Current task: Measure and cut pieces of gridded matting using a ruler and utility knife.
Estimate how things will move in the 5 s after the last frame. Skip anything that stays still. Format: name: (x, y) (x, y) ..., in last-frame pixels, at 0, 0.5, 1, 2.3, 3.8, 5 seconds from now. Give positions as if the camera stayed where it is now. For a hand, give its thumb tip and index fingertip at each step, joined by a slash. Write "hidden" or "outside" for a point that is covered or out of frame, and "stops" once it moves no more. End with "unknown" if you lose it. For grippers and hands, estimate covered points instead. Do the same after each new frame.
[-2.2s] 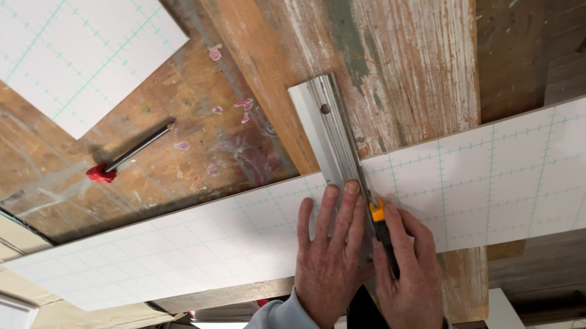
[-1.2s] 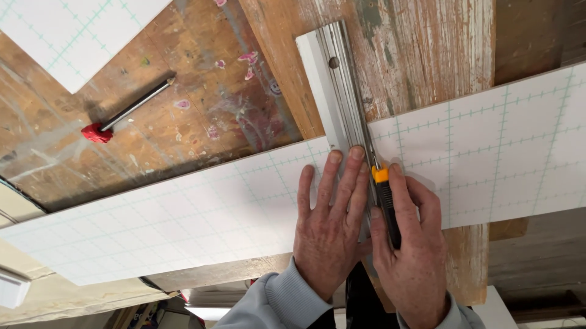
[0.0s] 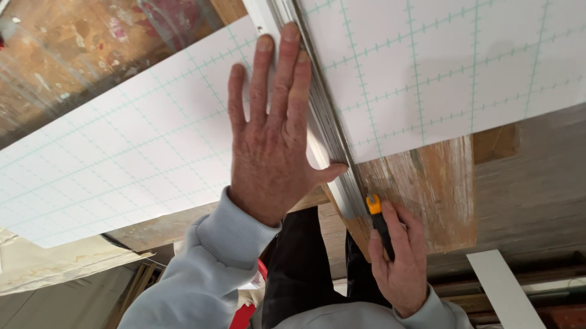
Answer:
yellow and black utility knife: (378, 219) (379, 221) (381, 221) (318, 86) (338, 190) (318, 104)
left hand: (352, 169)/(299, 60) (346, 171)/(298, 71) (343, 166)/(296, 60) (339, 172)/(316, 66) (341, 179)/(313, 68) (339, 177)/(318, 70)
right hand: (375, 233)/(389, 204) (377, 235)/(388, 205) (379, 236)/(390, 206) (324, 131)/(328, 70) (341, 219)/(346, 180) (326, 138)/(329, 85)

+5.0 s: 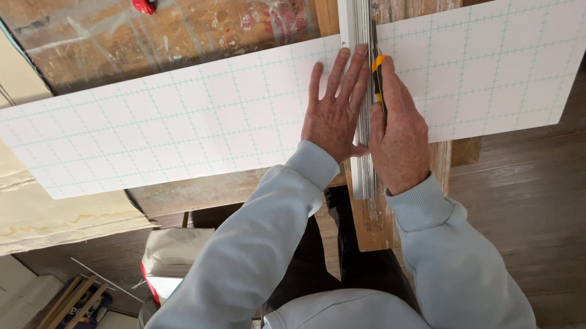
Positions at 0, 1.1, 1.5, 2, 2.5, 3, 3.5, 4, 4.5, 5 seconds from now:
yellow and black utility knife: (377, 75) (384, 186) (398, 121) (381, 87) (378, 113) (379, 186) (390, 102) (377, 84) (379, 149) (405, 171)
left hand: (367, 153)/(365, 61) (370, 156)/(364, 65) (367, 159)/(366, 69) stops
right hand: (376, 104)/(391, 58) (384, 212)/(393, 179) (393, 150)/(409, 109) (380, 110)/(393, 66) (379, 141)/(390, 100) (380, 213)/(388, 179) (387, 131)/(402, 86) (376, 107)/(387, 64) (381, 173)/(389, 135) (402, 195)/(414, 157)

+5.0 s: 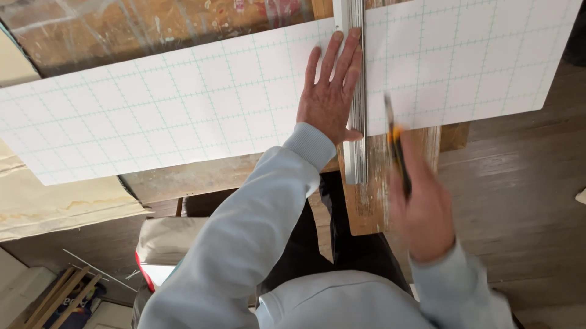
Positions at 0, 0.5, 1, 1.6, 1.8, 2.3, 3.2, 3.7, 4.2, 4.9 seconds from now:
yellow and black utility knife: (396, 148) (375, 56) outside outside outside (512, 158) (278, 157) (68, 218) (232, 218) (384, 148)
metal ruler: (355, 59) (355, 59) (355, 59) (355, 59) (355, 59) (355, 59) (355, 59) (355, 59) (355, 59) (368, 67)
gridded matting rectangle: hidden hidden hidden (487, 62) (518, 70) (462, 234) (132, 239) outside outside outside
left hand: (360, 142)/(356, 49) (358, 146)/(357, 53) (371, 146)/(365, 50) (383, 150)/(369, 54) (395, 138)/(372, 64) outside/(445, 294) outside/(54, 325) (53, 288)/(60, 276) (94, 243)/(99, 235) (271, 123)/(261, 90)
right hand: (393, 173)/(406, 133) (375, 82)/(388, 35) (560, 110)/outside (563, 85)/(581, 77) outside (479, 172)/(484, 151) (259, 182)/(262, 159) (65, 233)/(72, 223) (212, 232)/(219, 219) (355, 162)/(394, 148)

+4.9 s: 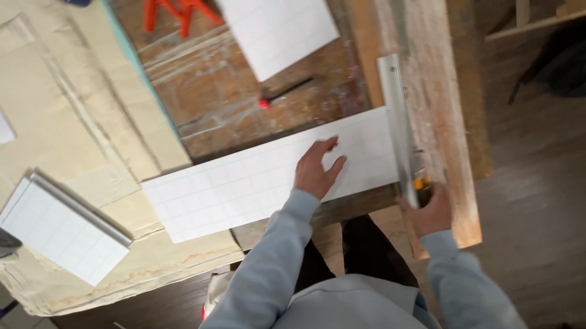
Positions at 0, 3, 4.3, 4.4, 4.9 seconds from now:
yellow and black utility knife: (422, 186) outside hidden hidden hidden
metal ruler: (398, 130) outside stops
gridded matting template piece: (277, 29) outside (392, 60) (396, 59) (405, 55)
left hand: (342, 161)/(336, 139) outside (386, 67)/(390, 14) (388, 65)/(392, 12) (392, 60)/(384, 16)
right hand: (400, 197)/(431, 185) outside (401, 116)/(425, 87) (400, 117)/(426, 88) (412, 111)/(433, 84)

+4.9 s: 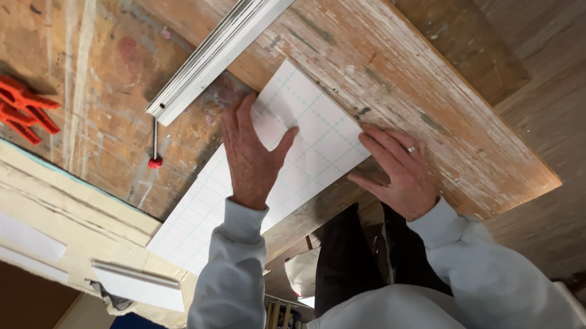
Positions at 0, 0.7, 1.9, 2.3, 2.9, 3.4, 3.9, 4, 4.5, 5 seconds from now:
gridded matting template piece: (298, 142) (287, 148) (276, 154) (271, 140) (283, 145) (283, 148) (269, 146) (268, 147) (260, 148) (274, 164)
left hand: (297, 130)/(253, 95) (295, 132)/(249, 96) (268, 215)/(216, 207) (327, 176)/(337, 144) (335, 179)/(342, 143) (338, 179)/(341, 144) (326, 182)/(333, 145) (321, 183)/(329, 146) (310, 181)/(313, 153) (329, 185)/(328, 161)
right hand: (354, 174)/(363, 136) (328, 118)/(328, 93) (329, 122)/(322, 102) (329, 114)/(324, 92) (375, 164)/(380, 139) (373, 156)/(379, 140) (339, 125)/(341, 116) (326, 114)/(324, 106) (269, 94)/(264, 74) (259, 131)/(253, 118)

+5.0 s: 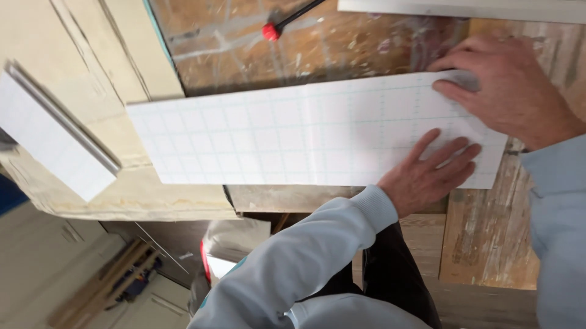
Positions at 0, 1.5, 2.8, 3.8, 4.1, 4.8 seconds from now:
long gridded matting strip: (284, 137) (139, 97) (244, 30) (235, 46) (243, 52) (257, 47)
gridded matting template piece: (407, 133) (334, 146) (235, 136) (230, 137) (233, 136) (241, 137)
left hand: (448, 183)/(469, 162) (296, 204)/(250, 188) (203, 154)/(180, 139) (207, 152)/(185, 137) (208, 151)/(187, 137) (214, 151)/(193, 133)
right hand: (438, 92)/(440, 73) (384, 148)/(390, 125) (262, 136)/(256, 103) (236, 147)/(237, 108) (240, 142)/(243, 108) (249, 144)/(247, 116)

